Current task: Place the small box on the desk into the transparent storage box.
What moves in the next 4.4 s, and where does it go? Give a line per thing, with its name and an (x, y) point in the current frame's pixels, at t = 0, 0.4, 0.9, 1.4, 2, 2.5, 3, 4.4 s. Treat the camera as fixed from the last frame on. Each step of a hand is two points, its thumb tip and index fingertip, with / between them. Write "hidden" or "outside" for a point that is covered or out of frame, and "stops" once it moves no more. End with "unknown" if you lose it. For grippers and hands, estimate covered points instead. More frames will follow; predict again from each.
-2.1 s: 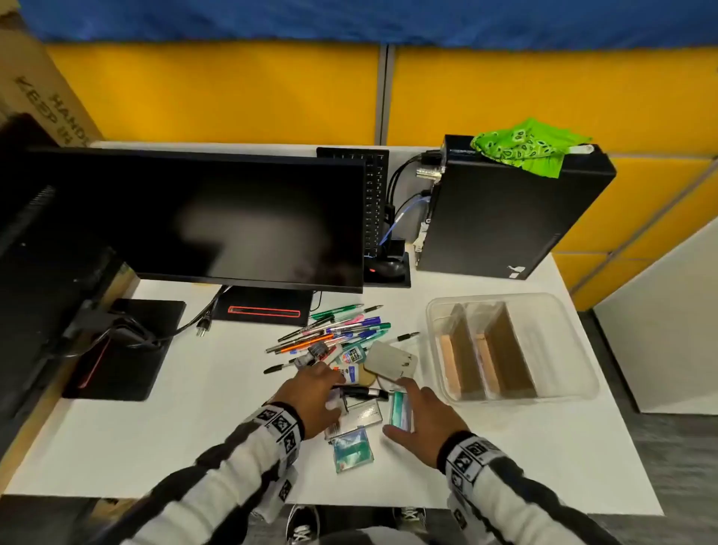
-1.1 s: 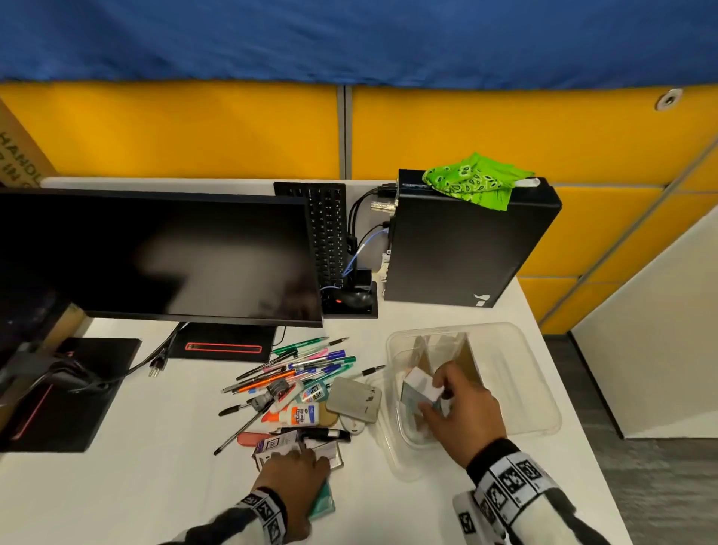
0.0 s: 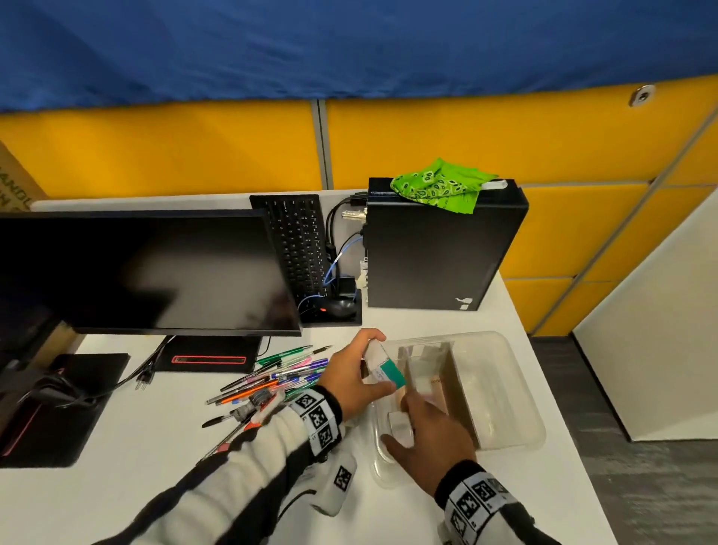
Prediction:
small green and white box: (384, 365) (395, 419) (398, 421) (399, 428) (388, 419) (380, 415) (378, 401) (378, 401)
small white and black box: (314, 465) (314, 465) (314, 465) (314, 465) (314, 465) (314, 465) (314, 465) (296, 499)
transparent storage box with dividers: (458, 396) (450, 394) (456, 392) (444, 390) (433, 386) (432, 387) (434, 387) (429, 383)
left hand: (396, 389)/(387, 343) (392, 411)/(387, 388) (390, 389)/(388, 371) (386, 401)/(392, 382) (373, 404)/(375, 398) (363, 400)/(374, 393) (327, 367)/(346, 367) (247, 471)/(255, 434)
right hand: (382, 434)/(399, 411) (400, 445)/(406, 447) (401, 468)/(424, 475) (405, 452)/(395, 425) (406, 463)/(408, 457) (400, 462)/(399, 453) (406, 443)/(401, 441) (319, 498)/(310, 472)

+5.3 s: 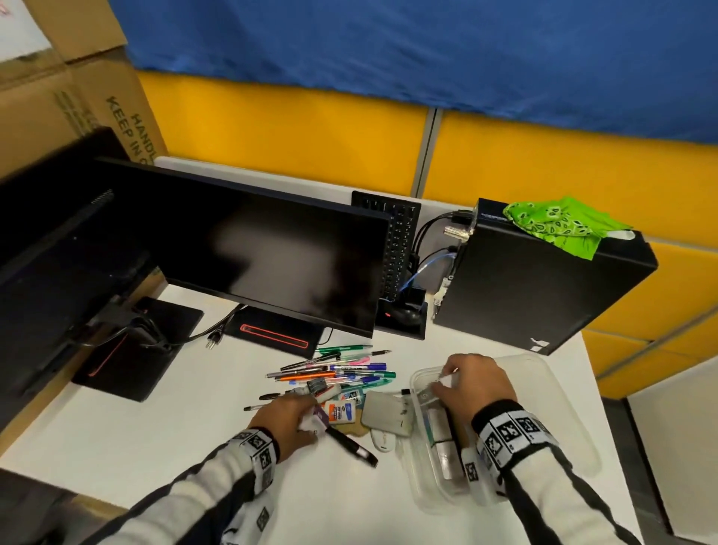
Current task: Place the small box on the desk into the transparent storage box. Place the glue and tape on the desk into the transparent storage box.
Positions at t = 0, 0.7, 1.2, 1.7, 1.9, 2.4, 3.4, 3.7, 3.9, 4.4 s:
small purple and white box: (313, 420) (387, 398) (523, 420) (495, 445) (486, 463) (484, 475) stops
flat grey Artline case: (388, 412) (388, 412) (388, 412) (388, 412) (388, 412) (388, 412) (380, 381) (482, 398) (510, 408) (473, 408)
left hand: (319, 434)/(320, 407) (385, 407)/(389, 370) (445, 478)/(447, 455) (430, 468)/(435, 450) (427, 477)/(429, 452) (357, 430)/(360, 396) (385, 382)/(373, 375) (475, 373)/(455, 395) (489, 373)/(476, 374) (426, 432)/(424, 388)
right hand: (435, 381)/(446, 375) (414, 383)/(421, 376) (527, 431)/(533, 403) (506, 459)/(491, 431) (503, 466)/(476, 446) (501, 477)/(473, 447) (517, 440)/(502, 429) (488, 422)/(486, 399) (517, 421)/(521, 412) (490, 431)/(476, 423)

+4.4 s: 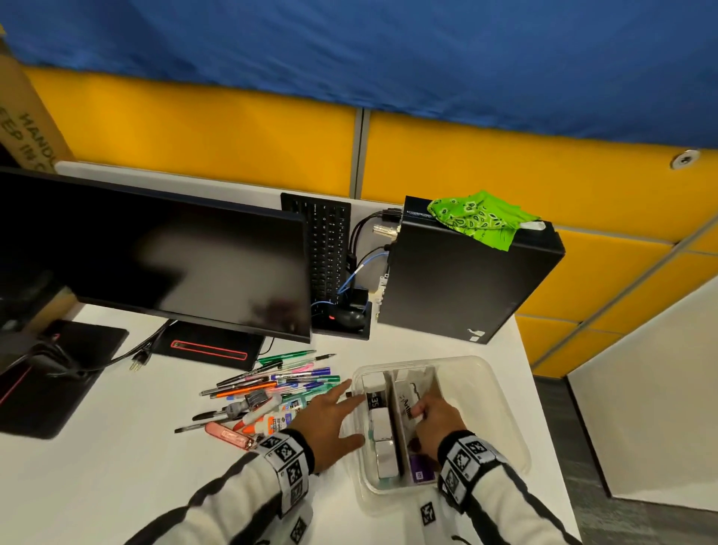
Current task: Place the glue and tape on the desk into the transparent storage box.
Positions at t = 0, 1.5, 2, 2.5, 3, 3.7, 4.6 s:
flat grey Artline case: (411, 405) (411, 418) (412, 431) stops
glue bottle with blue label: (293, 407) (293, 407) (293, 407) (293, 407) (293, 407) (300, 408) (413, 418)
left hand: (364, 434)/(363, 389) (251, 444)/(255, 405) (251, 426)/(259, 396) (260, 435)/(275, 411) (274, 444)/(269, 425) (283, 423)/(299, 400) (413, 434)/(413, 414)
right hand: (427, 425)/(414, 418) (418, 431)/(401, 425) (467, 405)/(478, 356) (466, 383)/(462, 351) (427, 441)/(422, 427) (435, 434)/(431, 424) (407, 432)/(407, 401)

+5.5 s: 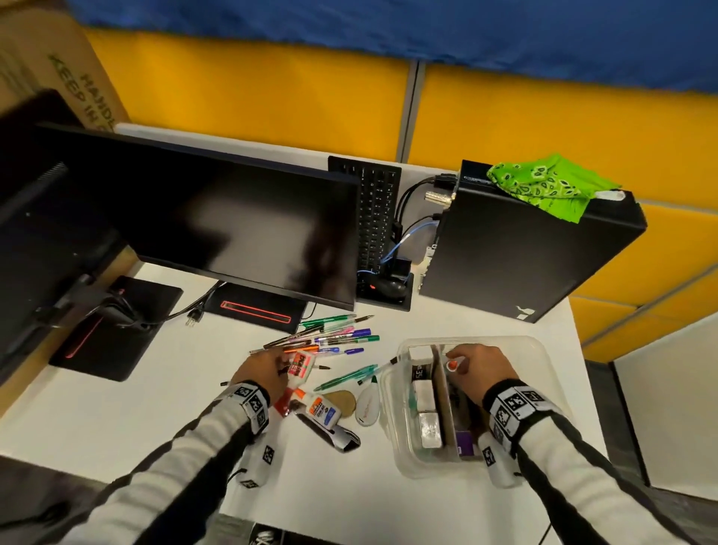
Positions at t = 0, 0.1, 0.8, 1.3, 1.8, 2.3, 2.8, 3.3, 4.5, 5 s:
glue bottle with red label: (298, 366) (298, 366) (389, 325) (470, 368) (454, 369) stops
white Elmer's glue bottle: (319, 409) (319, 409) hidden hidden (322, 410) (348, 344) (489, 381) hidden (459, 380) (454, 381)
white and green correction tape: (368, 403) (368, 403) (368, 403) (368, 403) (368, 403) (368, 403) (368, 403) (368, 403) (338, 366) (334, 379)
tan correction tape: (341, 403) (341, 403) (341, 403) (341, 403) (341, 403) (341, 403) (341, 403) (341, 403) (341, 403) (339, 383)
left hand: (281, 370)/(287, 364) (291, 372)/(289, 366) (373, 340)/(375, 320) (396, 333)/(398, 320) (311, 410)/(312, 399) (348, 343)/(344, 342) (451, 363)/(460, 352) (296, 418)/(306, 397) (343, 376)/(339, 354) (337, 401)/(328, 369)
right hand: (455, 364)/(449, 362) (451, 363)/(445, 361) (461, 348)/(458, 323) (460, 373)/(464, 366) (463, 371)/(448, 364) (481, 362)/(472, 356) (476, 388)/(474, 377) (457, 382)/(448, 385) (451, 395)/(455, 377) (459, 380)/(462, 375)

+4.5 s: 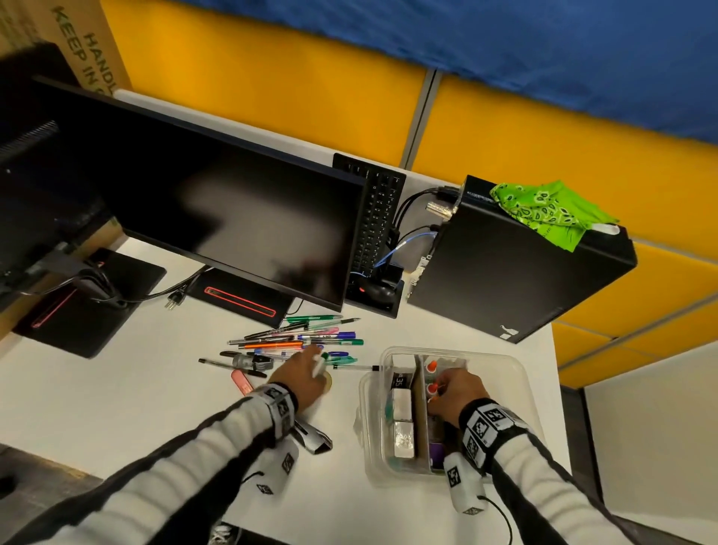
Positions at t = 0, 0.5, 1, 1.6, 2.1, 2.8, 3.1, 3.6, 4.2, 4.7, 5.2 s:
white and green correction tape: (319, 366) (313, 378) (336, 352) (438, 399) (433, 404) (451, 401) (490, 375) (480, 387) (470, 402) (454, 403) (440, 404)
tan correction tape: (325, 383) (319, 384) (369, 354) (518, 400) (502, 470) (470, 415) (479, 384) (476, 398) (472, 412) (437, 418) (435, 421)
left hand: (322, 377)/(321, 354) (314, 402)/(308, 368) (365, 369)/(353, 372) (459, 393)/(468, 395) (435, 392)/(445, 387) (447, 432)/(461, 388) (422, 395)/(433, 365) (395, 440)/(402, 395) (421, 417)/(431, 387) (356, 375)/(360, 351) (269, 404)/(287, 399)
right hand: (429, 408)/(435, 390) (438, 393)/(442, 388) (455, 393)/(455, 396) (464, 404)/(458, 396) (475, 438)/(478, 444) (462, 414)/(468, 392) (479, 383)/(483, 370) (446, 375)/(443, 361) (478, 413)/(466, 395) (453, 413)/(429, 393) (452, 412)/(440, 399)

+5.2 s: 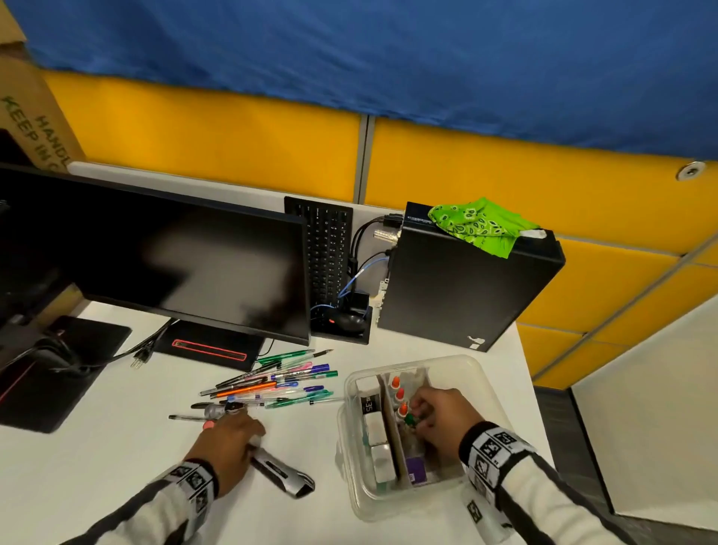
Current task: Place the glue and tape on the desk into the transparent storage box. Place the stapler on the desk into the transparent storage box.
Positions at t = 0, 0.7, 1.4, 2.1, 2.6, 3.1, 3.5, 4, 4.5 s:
black and silver stapler: (282, 472) (282, 472) (300, 427) (453, 412) (416, 402) (411, 411) (410, 413) (414, 419) hidden
small grey stapler: (223, 411) (230, 409) (226, 412) (226, 412) (228, 411) (230, 410) (231, 410) (269, 369) (452, 436)
transparent storage box with dividers: (430, 429) (430, 429) (430, 429) (430, 429) (431, 422) (431, 416) (434, 416) (427, 414) (427, 414)
left hand: (244, 451)/(262, 443) (213, 436)/(224, 415) (298, 440)/(293, 433) (433, 405)/(440, 407) (268, 418)/(271, 411) (249, 426)/(253, 423) (226, 417)/(227, 401) (271, 378)/(267, 369) (436, 431)/(439, 436)
right hand: (426, 428)/(412, 417) (433, 412)/(421, 405) (425, 417)/(420, 411) (431, 422)/(454, 427) (429, 406)/(431, 404) (422, 408)/(421, 407) (421, 424)/(422, 425) (473, 403)/(463, 399) (490, 440)/(484, 440)

